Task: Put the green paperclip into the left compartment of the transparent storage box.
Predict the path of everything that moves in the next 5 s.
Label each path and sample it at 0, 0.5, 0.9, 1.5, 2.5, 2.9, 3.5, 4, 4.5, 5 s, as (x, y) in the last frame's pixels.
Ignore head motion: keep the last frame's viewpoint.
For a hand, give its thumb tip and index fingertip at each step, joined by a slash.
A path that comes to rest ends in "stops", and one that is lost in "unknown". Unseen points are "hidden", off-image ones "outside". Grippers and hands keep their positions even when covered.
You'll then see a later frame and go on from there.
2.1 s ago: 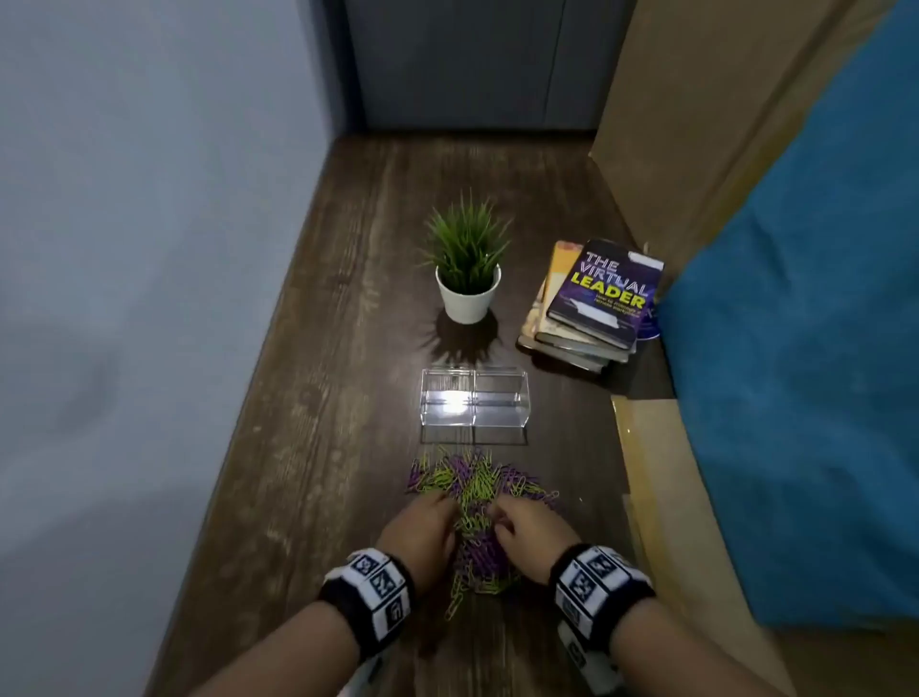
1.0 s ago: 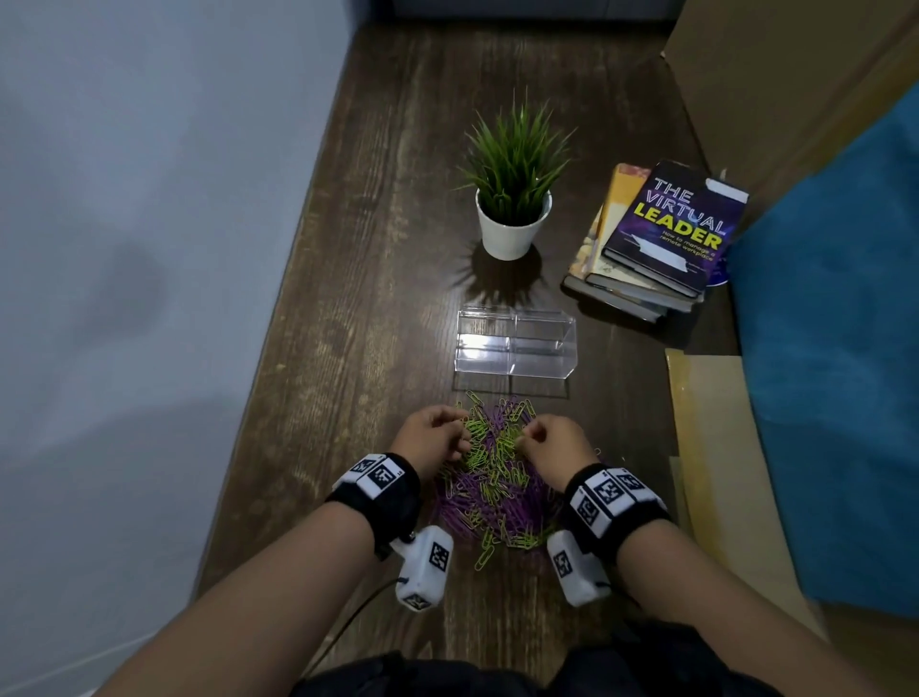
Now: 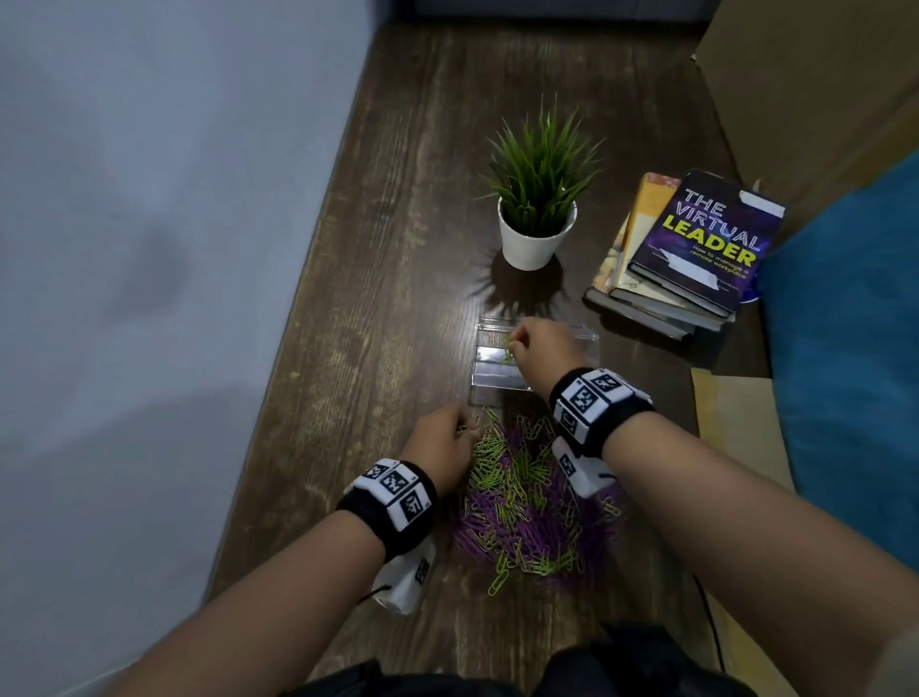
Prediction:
green paperclips: (472, 428) (498, 348) (495, 354) (491, 361) (491, 361) (491, 361) hidden hidden hidden hidden
green paperclips: hidden hidden hidden hidden hidden hidden (546, 446) (525, 362) (503, 359) hidden
left hand: (475, 428)/(471, 430) (493, 340)/(498, 342) (500, 381)/(503, 378) (484, 412)/(494, 399) (494, 437)/(489, 439) (492, 441)/(486, 441) (492, 371)/(494, 374) (497, 355)/(506, 348) (454, 416)/(447, 421) (466, 428)/(453, 426)
right hand: (516, 340)/(513, 347) (561, 395)/(552, 391) (548, 418)/(554, 420) (555, 426)/(557, 434) (551, 436)/(546, 442) (533, 462)/(534, 458) (555, 453)/(544, 447) (542, 363)/(525, 364) (519, 365)/(503, 359) (514, 426)/(518, 432)

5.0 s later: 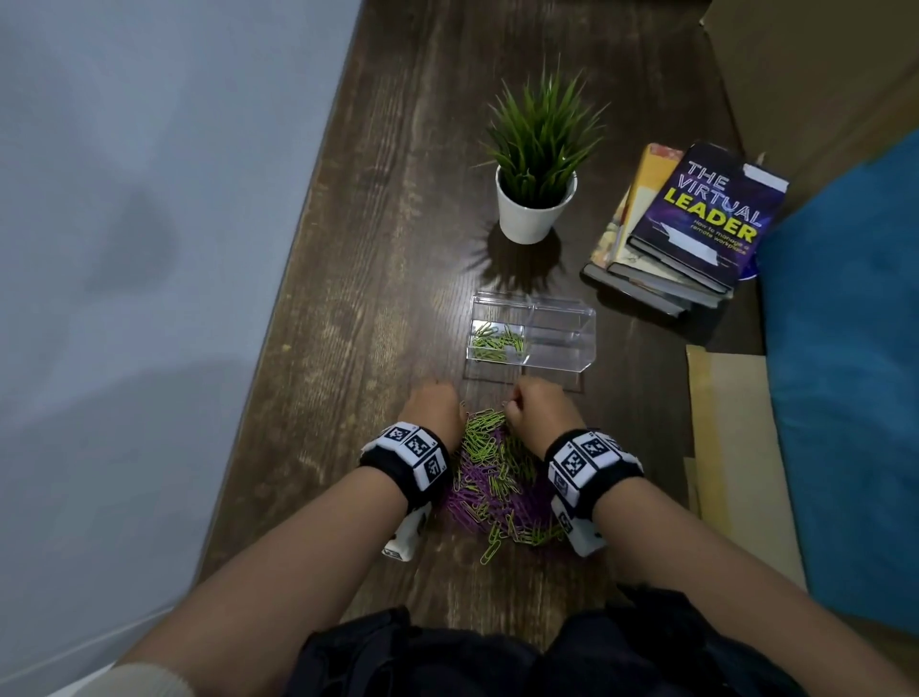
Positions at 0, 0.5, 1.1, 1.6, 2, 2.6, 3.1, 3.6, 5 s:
green paperclips: hidden (533, 401) hidden hidden hidden (538, 400) (500, 321) hidden hidden
left hand: (460, 402)/(448, 400) (440, 393)/(454, 383) (480, 418)/(473, 408) (473, 405)/(468, 409) (470, 356)/(475, 358) (492, 329)/(506, 324) (478, 413)/(481, 413) (492, 414)/(484, 407) (491, 403)/(479, 399)
right hand: (509, 401)/(513, 406) (556, 404)/(533, 397) (506, 418)/(499, 403) (539, 419)/(540, 411) (532, 434)/(535, 432) (544, 389)/(538, 396) (505, 311)/(504, 319) (534, 394)/(531, 392) (514, 389)/(512, 382)

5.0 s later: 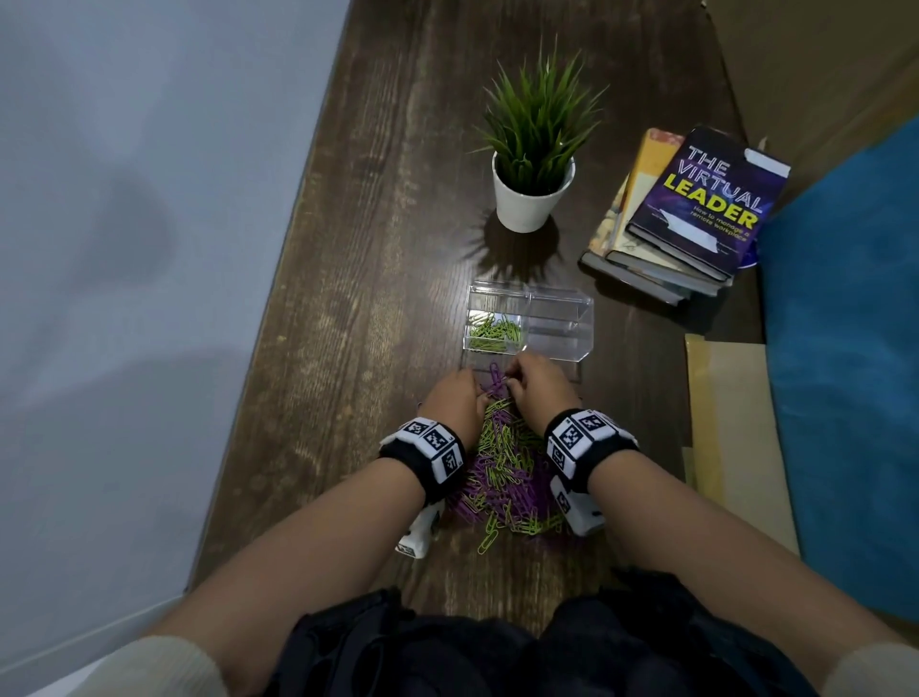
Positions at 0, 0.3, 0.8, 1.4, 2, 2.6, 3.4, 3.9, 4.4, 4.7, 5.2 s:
green paperclips: hidden hidden hidden (533, 393) (502, 395) (498, 410) (508, 397) (503, 322) hidden hidden hidden
left hand: (488, 393)/(476, 390) (481, 393)/(474, 397) (447, 388)/(464, 392) (480, 409)/(472, 401) (456, 391)/(470, 382) (463, 402)/(463, 400) (486, 412)/(472, 404) (469, 405)/(471, 388) (492, 367)/(486, 378) (495, 302)/(506, 294) (475, 393)/(474, 393)
right hand: (511, 380)/(509, 372) (517, 385)/(519, 384) (513, 383)/(506, 375) (543, 391)/(537, 390) (513, 382)/(500, 394) (496, 417)/(500, 414) (516, 398)/(509, 394) (509, 322)/(496, 309) (575, 352)/(559, 354) (564, 390)/(560, 381) (570, 389)/(562, 380)

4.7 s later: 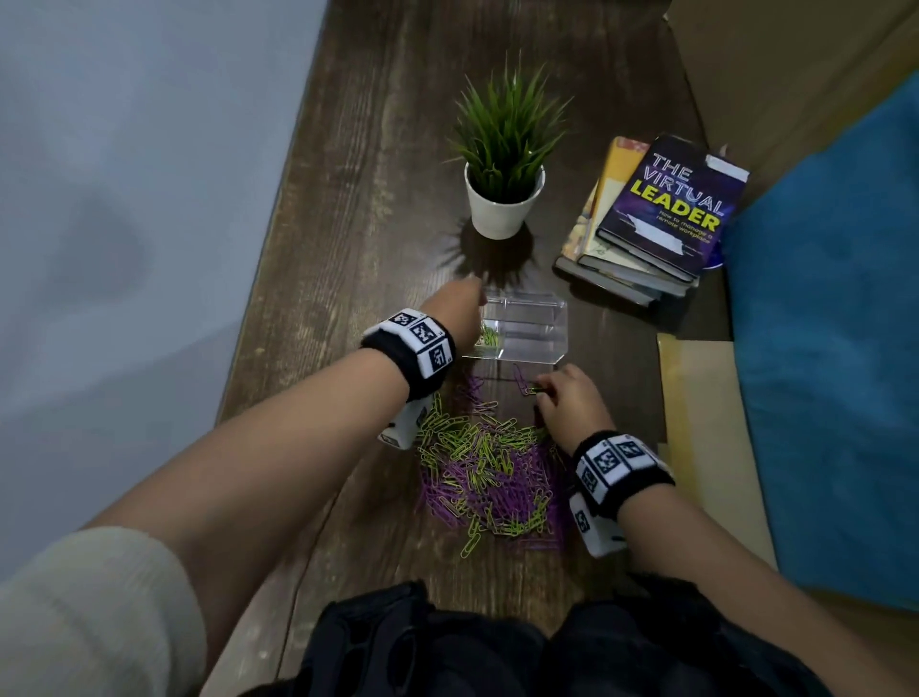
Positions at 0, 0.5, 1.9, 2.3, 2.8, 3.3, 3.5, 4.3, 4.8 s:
green paperclips: hidden (539, 390) (509, 407) (500, 418) (522, 422) (507, 432) (514, 419) (465, 324) hidden
left hand: (471, 308)/(481, 300) (454, 399)/(453, 399) (461, 413)/(464, 417) (460, 424)/(454, 405) (457, 399)/(458, 402) (474, 320)/(477, 321) (471, 324)/(483, 319) (422, 428)/(415, 414) (418, 420)/(408, 418)
right hand: (541, 392)/(537, 384) (547, 391)/(539, 383) (523, 414)/(504, 404) (514, 416)/(496, 421) (533, 423)/(519, 416) (508, 434)/(510, 435) (519, 420)/(517, 421) (474, 329)/(464, 321) (454, 398)/(456, 399)

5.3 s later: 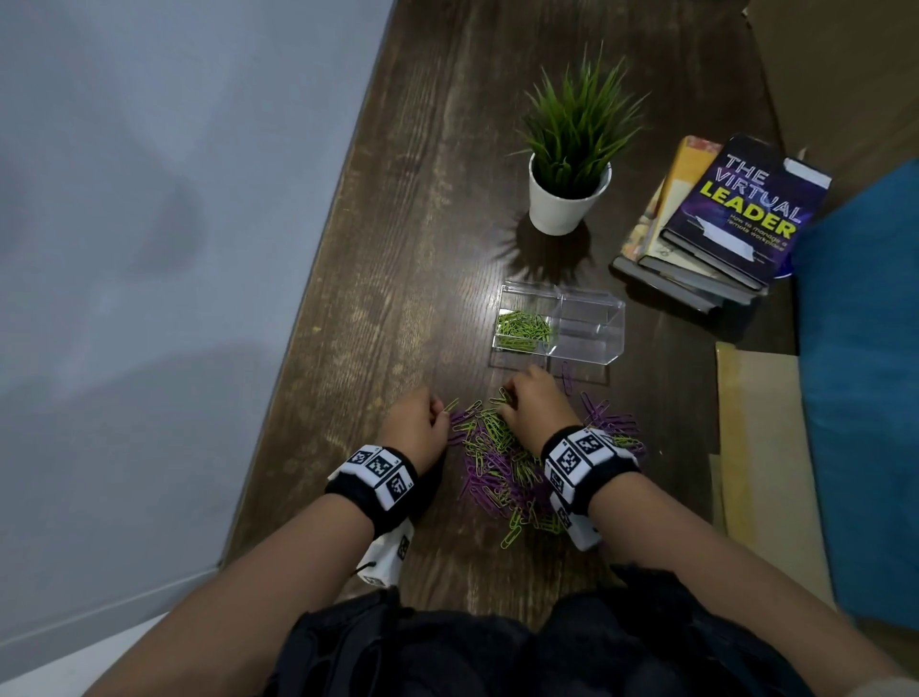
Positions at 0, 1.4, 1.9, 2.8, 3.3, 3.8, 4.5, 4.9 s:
green paperclips: hidden (447, 392) hidden hidden hidden (505, 333) (521, 308) hidden
green paperclips: hidden hidden (523, 399) (518, 437) (509, 436) (540, 414) (549, 317) hidden
left hand: (441, 409)/(439, 412) (438, 394)/(454, 383) (475, 421)/(466, 423) (499, 431)/(502, 423) (488, 424)/(484, 417) (504, 348)/(509, 344) (504, 309)/(521, 301) (507, 422)/(507, 417)
right hand: (498, 402)/(505, 386) (496, 412)/(496, 412) (531, 401)/(520, 391) (520, 436)/(523, 432) (510, 436)/(510, 433) (550, 403)/(535, 403) (554, 332)/(542, 312) (561, 335)/(542, 328)

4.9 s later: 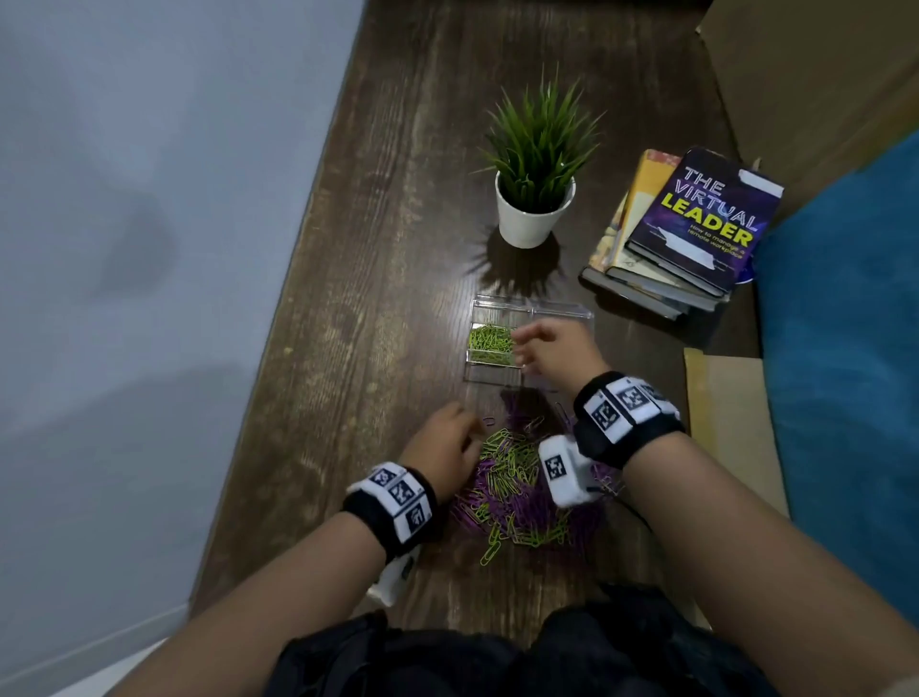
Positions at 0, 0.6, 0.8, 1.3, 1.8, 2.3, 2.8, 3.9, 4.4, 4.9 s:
green paperclips: hidden hidden hidden hidden (531, 422) (536, 401) (513, 318) hidden hidden hidden
left hand: (482, 437)/(482, 432) (497, 468)/(499, 447) (492, 461)/(486, 448) (512, 448)/(494, 429) (496, 438)/(495, 430) (491, 433)/(495, 419) (480, 435)/(485, 430) (497, 387)/(494, 381) (491, 444)/(483, 425) (472, 426)/(474, 428)
right hand: (532, 348)/(513, 342) (535, 458)/(527, 447) (552, 452)/(544, 445) (537, 451)/(531, 439) (538, 428)/(536, 425) (540, 411)/(535, 412) (518, 325)/(514, 328) (545, 424)/(544, 422) (564, 419)/(557, 413) (585, 406)/(571, 412)

